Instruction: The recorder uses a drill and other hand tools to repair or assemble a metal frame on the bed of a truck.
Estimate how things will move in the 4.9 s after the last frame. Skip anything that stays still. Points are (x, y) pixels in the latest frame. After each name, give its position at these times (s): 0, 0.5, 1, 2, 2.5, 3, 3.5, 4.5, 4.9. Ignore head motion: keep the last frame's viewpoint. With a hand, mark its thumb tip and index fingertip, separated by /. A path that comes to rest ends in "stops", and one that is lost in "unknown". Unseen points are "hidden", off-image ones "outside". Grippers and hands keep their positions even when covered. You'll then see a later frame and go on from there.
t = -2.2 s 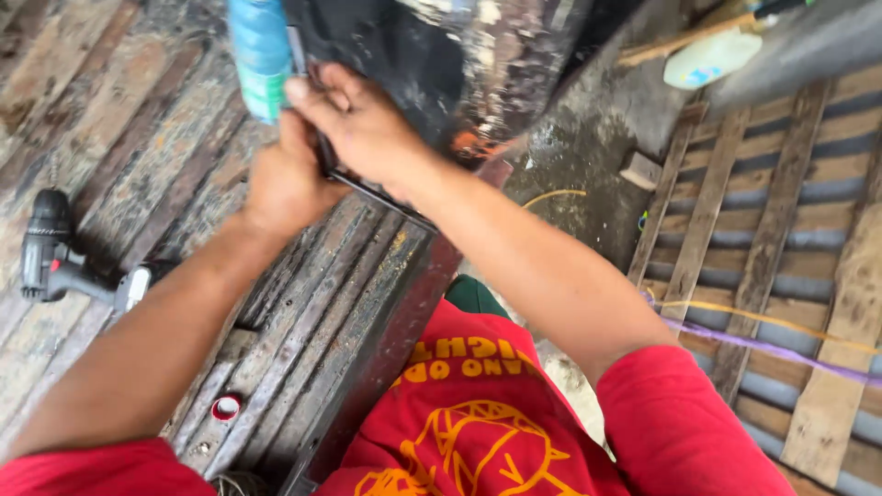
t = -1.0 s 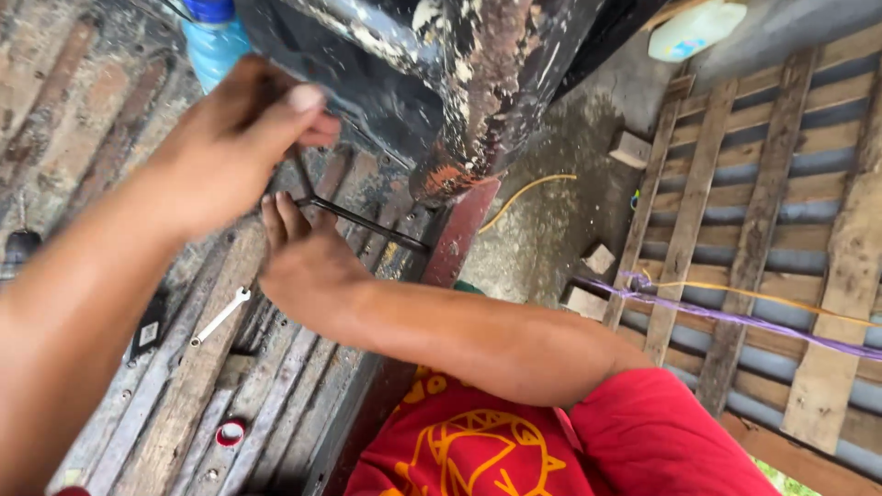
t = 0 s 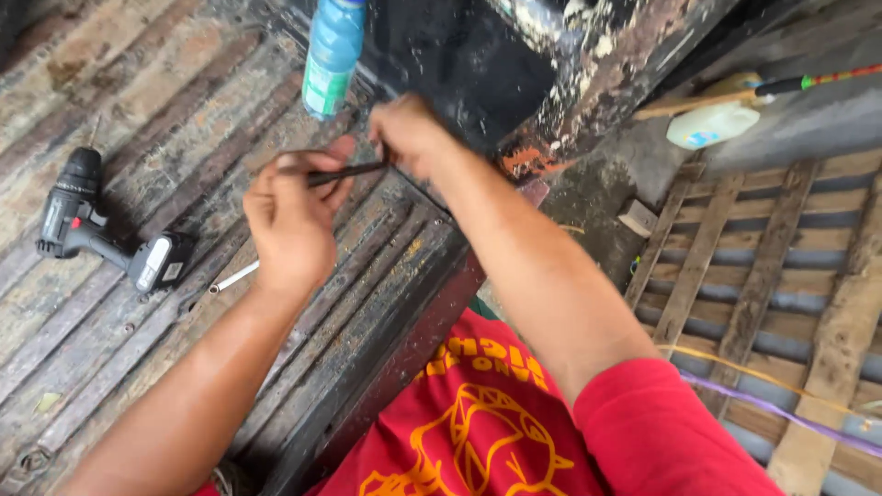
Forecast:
black Y-shaped socket wrench: (384, 164) (381, 184) (386, 172) (376, 152) (400, 186) (365, 177) (403, 196) (334, 181) (358, 174)
left hand: (292, 161)/(329, 173) (399, 97)/(401, 128) (379, 81)/(386, 131) (289, 176)/(323, 177) (415, 100)/(417, 106) (378, 84)/(379, 88) (389, 94)/(398, 116) (349, 88)/(347, 121) (363, 102)/(359, 128)
right hand: (369, 120)/(368, 132) (328, 261)/(305, 211) (388, 163)/(384, 161) (362, 98)/(364, 92) (331, 249)/(310, 210) (372, 95)/(364, 100) (347, 168)/(345, 168) (292, 254)/(270, 213) (341, 254)/(332, 232)

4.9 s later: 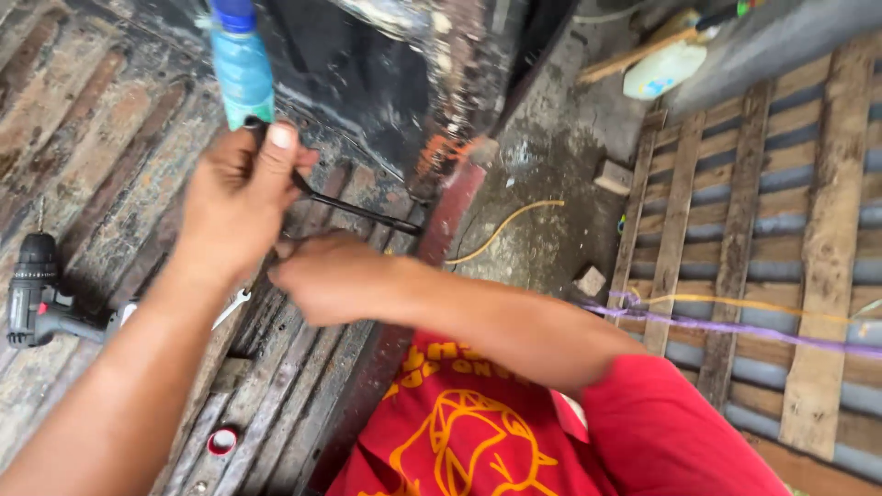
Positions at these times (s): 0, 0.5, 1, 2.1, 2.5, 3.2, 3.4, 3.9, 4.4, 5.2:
black Y-shaped socket wrench: (310, 194) (330, 211) (334, 184) (318, 201) (345, 209) (318, 220) (320, 205) (318, 209) (334, 198) (320, 211)
left hand: (292, 126)/(300, 151) (299, 140)/(302, 168) (244, 220)/(277, 217) (297, 139)/(293, 174) (298, 142)/(307, 184) (323, 146)/(324, 165) (327, 112)/(323, 130) (302, 126)/(314, 137) (278, 133)/(303, 155) (311, 120)/(318, 135)
right hand: (312, 273)/(301, 254) (284, 187)/(285, 196) (308, 135)/(314, 137) (320, 149)/(318, 158) (297, 182)/(303, 188) (278, 284)/(246, 245) (297, 283)/(275, 236) (313, 148)/(306, 155) (284, 172)/(287, 174) (269, 287)/(230, 251)

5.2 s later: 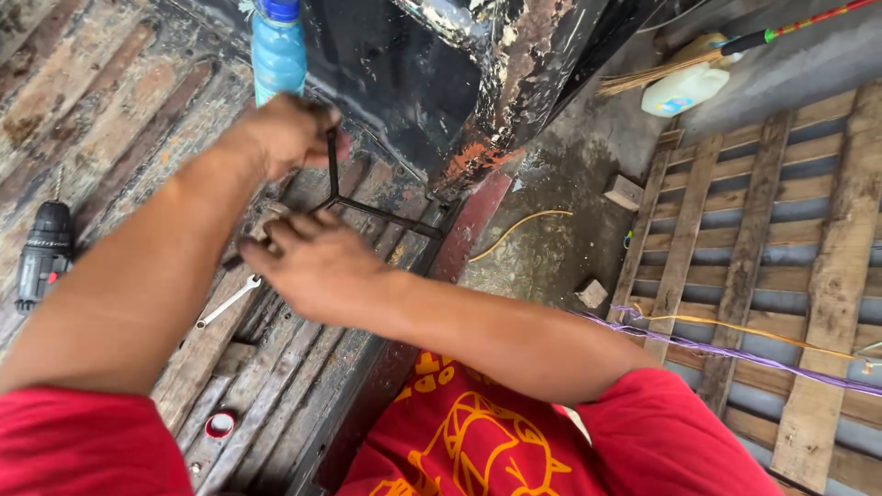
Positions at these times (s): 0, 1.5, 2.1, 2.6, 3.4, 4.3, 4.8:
black Y-shaped socket wrench: (335, 198) (314, 145) (377, 195) (348, 207) (362, 202) (353, 189) (347, 182)
left hand: (333, 106)/(338, 122) (291, 154)/(313, 164) (350, 115)/(360, 135) (343, 108)/(339, 123) (325, 77)/(335, 104) (320, 153)/(339, 164) (358, 102)/(349, 107)
right hand: (279, 270)/(244, 230) (334, 141)/(334, 140) (307, 232)/(265, 201) (318, 285)/(313, 270) (308, 160)/(318, 187) (288, 215)/(280, 188) (315, 243)/(307, 202)

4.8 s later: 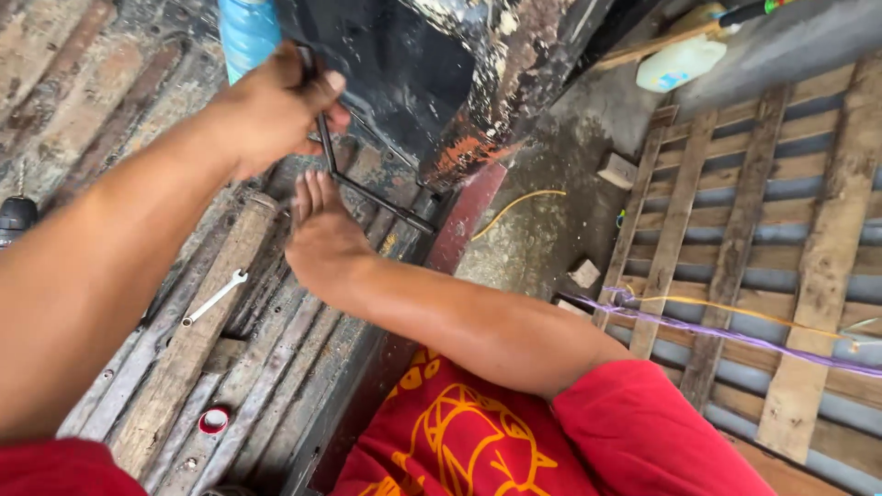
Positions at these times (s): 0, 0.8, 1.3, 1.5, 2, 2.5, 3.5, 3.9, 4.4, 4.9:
black Y-shaped socket wrench: (333, 174) (333, 187) (340, 158) (333, 161) (323, 199) (326, 202) (326, 183) (332, 181) (341, 178) (315, 196)
left hand: (340, 86)/(331, 91) (256, 93)/(300, 119) (245, 160)/(291, 161) (201, 214)/(240, 190) (315, 102)/(326, 126) (279, 126)/(290, 156) (204, 226)/(260, 211) (271, 165)/(299, 158) (345, 85)/(340, 94) (278, 90)/(284, 113)
right hand: (301, 240)/(291, 196) (286, 114)/(292, 133) (311, 100)/(313, 105) (312, 57)/(314, 62) (220, 297)/(196, 262) (269, 246)/(276, 237) (297, 113)/(303, 125) (246, 212)/(240, 184) (327, 245)/(311, 223) (294, 75)/(285, 79)

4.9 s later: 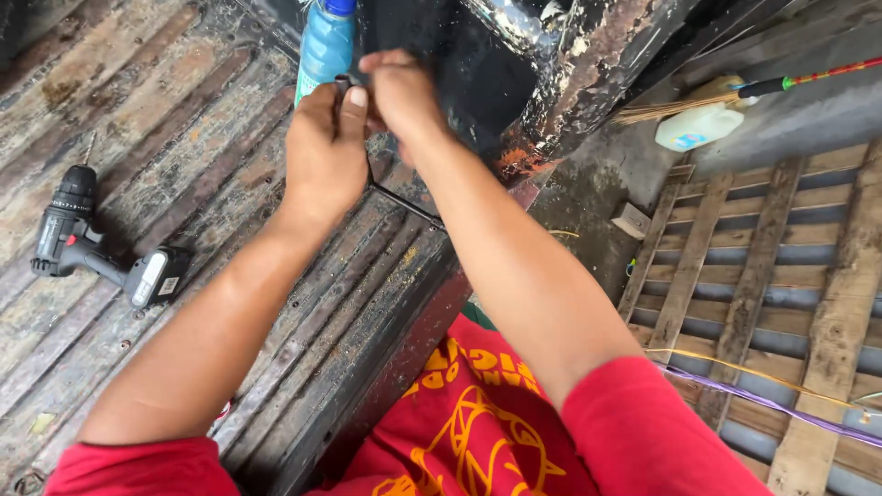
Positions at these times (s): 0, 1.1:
black Y-shaped socket wrench: (371, 185) (312, 192)
left hand: (364, 84)/(362, 105) (372, 153)/(370, 147)
right hand: (370, 77)/(363, 79) (331, 202)/(314, 179)

